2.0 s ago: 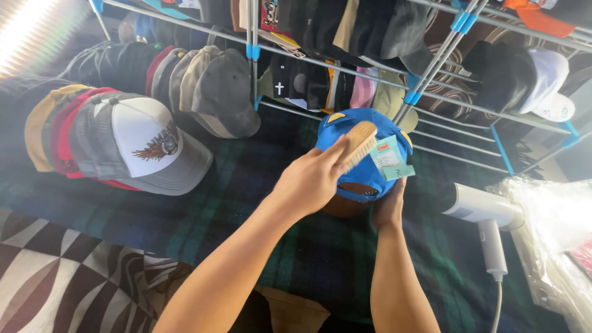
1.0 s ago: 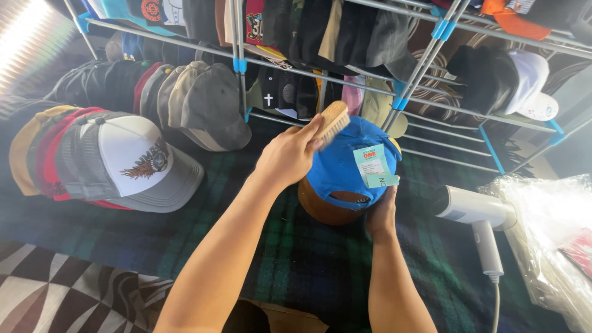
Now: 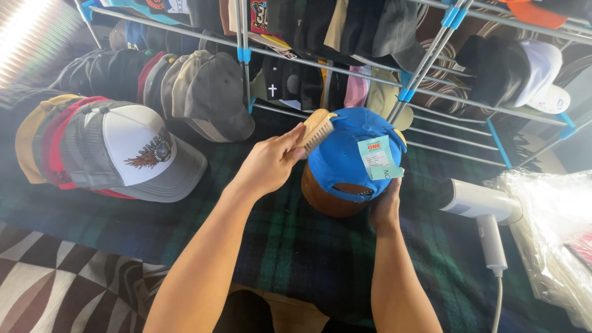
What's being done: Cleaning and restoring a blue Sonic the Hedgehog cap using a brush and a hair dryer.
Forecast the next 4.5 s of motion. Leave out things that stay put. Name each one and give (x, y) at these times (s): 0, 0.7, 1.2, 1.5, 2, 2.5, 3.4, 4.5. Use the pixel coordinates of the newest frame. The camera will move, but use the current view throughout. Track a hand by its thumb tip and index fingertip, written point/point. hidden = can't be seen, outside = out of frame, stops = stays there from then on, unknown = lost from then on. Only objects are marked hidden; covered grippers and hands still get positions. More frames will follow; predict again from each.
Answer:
wooden cleaning brush: (314, 132) (311, 85) (335, 113) (299, 137) (309, 160) (294, 168) (382, 119) (316, 112)
left hand: (299, 150)/(302, 124) (304, 108)/(299, 81) (323, 133)/(325, 108) (297, 165)/(286, 142) (313, 181)/(296, 162) (298, 186)/(284, 167) (367, 131)/(372, 116) (317, 131)/(299, 119)

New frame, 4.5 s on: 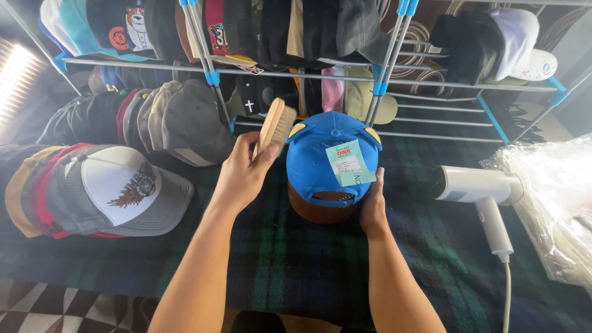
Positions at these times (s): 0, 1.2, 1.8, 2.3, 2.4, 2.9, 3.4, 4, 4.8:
wooden cleaning brush: (275, 127) (283, 89) (310, 77) (296, 119) (291, 126) (303, 107) (259, 148) (301, 113) (297, 164)
left hand: (276, 147)/(261, 136) (290, 121)/(279, 106) (317, 110)/(309, 98) (285, 139)/(282, 122) (287, 145)/(276, 115) (290, 106)/(288, 101) (250, 161)/(242, 144) (290, 114)/(290, 104) (285, 186)/(275, 165)
right hand: (383, 162)/(356, 164) (381, 165)/(355, 166) (384, 170)/(363, 168) (383, 169)/(358, 167) (384, 171)/(359, 168) (381, 172)/(370, 166) (380, 166)/(361, 163) (378, 169)/(374, 163) (379, 179)/(384, 168)

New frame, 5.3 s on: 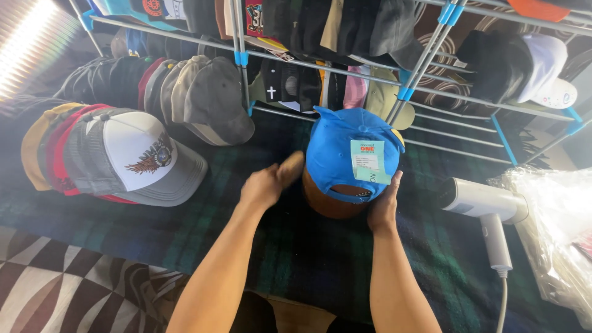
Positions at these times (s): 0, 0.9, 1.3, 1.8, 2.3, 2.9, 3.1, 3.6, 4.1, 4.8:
wooden cleaning brush: (290, 170) (306, 164) (331, 176) (295, 170) (322, 135) (295, 136) (313, 164) (296, 172) (408, 229) (348, 156)
mint green paper cap tag: (369, 162) (369, 162) (369, 162) (369, 162) (369, 162) (369, 162) (369, 162) (369, 162) (369, 162) (354, 120)
left hand: (287, 170)/(280, 169) (303, 183)/(292, 162) (334, 203)/(319, 179) (292, 179)/(287, 167) (311, 155)/(308, 132) (289, 145)/(286, 132) (308, 183)/(301, 162) (296, 190)/(283, 170) (390, 255)/(390, 236) (342, 109)/(334, 100)
right hand: (402, 168)/(378, 161) (402, 171)/(381, 164) (404, 168)/(380, 161) (404, 167)/(383, 162) (405, 164)/(377, 162) (406, 172)/(385, 167) (408, 170)/(384, 162) (411, 169)/(400, 163) (390, 257)/(385, 246) (369, 185)/(372, 157)

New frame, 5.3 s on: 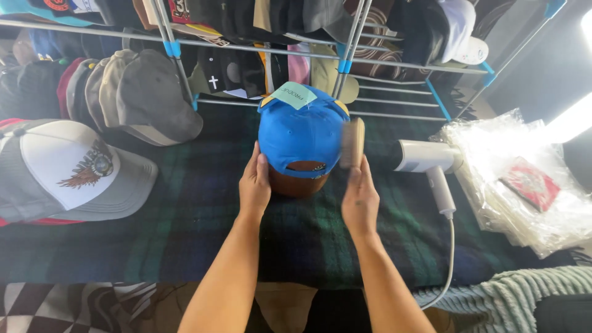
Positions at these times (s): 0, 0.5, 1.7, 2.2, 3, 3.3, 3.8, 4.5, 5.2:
wooden cleaning brush: (353, 145) (336, 161) (344, 171) (329, 126) (349, 153) (364, 149) (349, 116) (356, 121) (342, 178)
left hand: (262, 159)/(257, 144) (268, 160)/(255, 141) (269, 161)/(256, 144) (269, 161)/(256, 144) (270, 163)/(256, 145) (359, 123)/(364, 95) (333, 78)/(329, 80) (338, 81)/(338, 78) (265, 166)/(258, 151)
right hand: (352, 169)/(362, 151) (336, 192)/(348, 172) (344, 191)/(349, 177) (347, 154)/(356, 135) (343, 178)/(352, 160) (371, 168)/(375, 154) (361, 139)/(363, 119) (364, 130)/(357, 127) (346, 198)/(348, 184)

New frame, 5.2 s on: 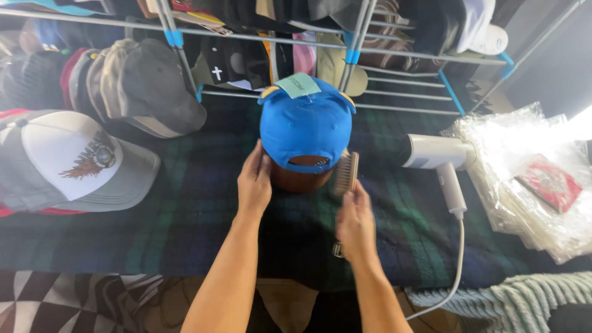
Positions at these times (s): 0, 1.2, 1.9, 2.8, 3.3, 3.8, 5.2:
wooden cleaning brush: (347, 174) (309, 105) (390, 112) (257, 83) (261, 99) (353, 121) (340, 167)
mint green paper cap tag: (298, 87) (298, 87) (306, 87) (289, 130) stops
left hand: (267, 160)/(260, 144) (231, 155)/(249, 149) (299, 82)/(281, 51) (243, 161)/(231, 142) (252, 162)/(245, 141) (271, 165)/(261, 140) (261, 162)/(259, 144)
right hand: (350, 195)/(353, 181) (339, 127)/(336, 115) (392, 143)/(403, 114) (281, 107)/(272, 97) (296, 108)/(283, 102) (350, 164)/(361, 138) (335, 201)/(356, 177)

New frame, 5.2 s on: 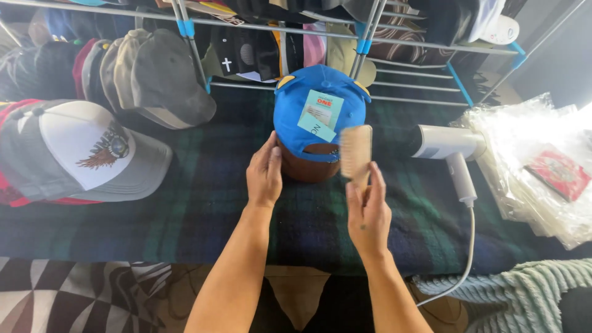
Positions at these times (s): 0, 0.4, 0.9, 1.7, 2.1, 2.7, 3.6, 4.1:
wooden cleaning brush: (356, 154) (344, 159) (373, 143) (256, 145) (269, 142) (268, 129) (320, 48) (289, 62)
mint green paper cap tag: (320, 116) (320, 116) (320, 116) (319, 109) (355, 69) (353, 73) (352, 75) (338, 110)
left hand: (277, 150)/(274, 133) (258, 145)/(262, 133) (261, 145)/(264, 133) (258, 170)/(243, 154) (276, 157)/(259, 149) (267, 145)/(261, 135) (313, 64)/(307, 49) (278, 92)/(275, 101)
right hand: (351, 187)/(373, 164) (360, 178)/(365, 170) (380, 161)/(392, 146) (320, 127)/(323, 98) (345, 84)/(345, 82) (345, 89)/(348, 76) (345, 95)/(349, 80) (335, 121)/(344, 99)

